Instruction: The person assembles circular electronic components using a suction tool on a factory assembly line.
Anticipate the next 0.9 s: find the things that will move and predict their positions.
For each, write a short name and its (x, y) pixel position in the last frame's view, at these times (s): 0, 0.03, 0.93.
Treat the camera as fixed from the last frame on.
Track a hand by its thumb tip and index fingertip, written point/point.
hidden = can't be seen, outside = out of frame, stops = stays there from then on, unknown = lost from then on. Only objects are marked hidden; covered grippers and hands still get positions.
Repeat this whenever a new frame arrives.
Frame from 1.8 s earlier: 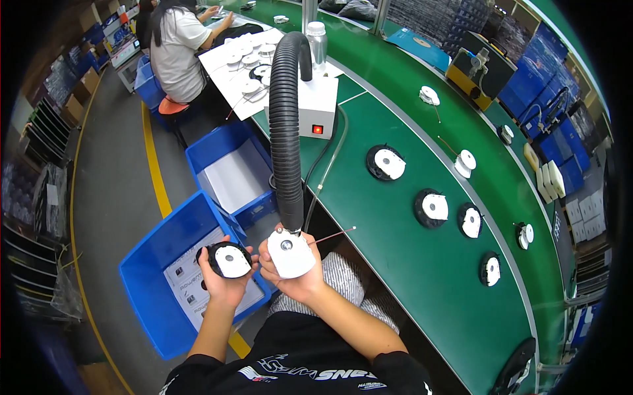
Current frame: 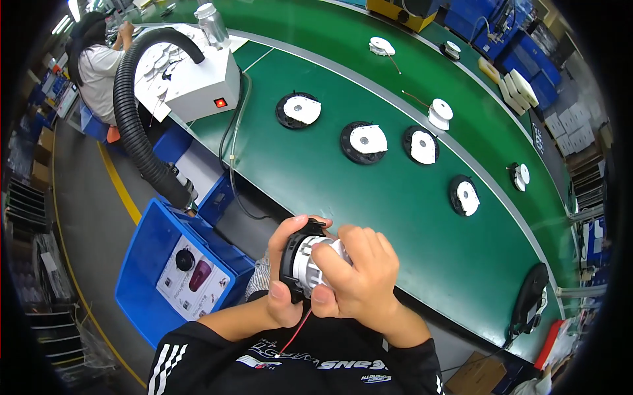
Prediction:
black round base with white plate: (296, 260) (296, 260) (387, 146)
white spool with red wire: (320, 265) (321, 266) (397, 146)
left hand: (273, 284)/(299, 213) (276, 285)/(300, 213) (374, 116)/(405, 127)
right hand: (310, 284)/(317, 246) (312, 284)/(318, 247) (454, 145)/(455, 124)

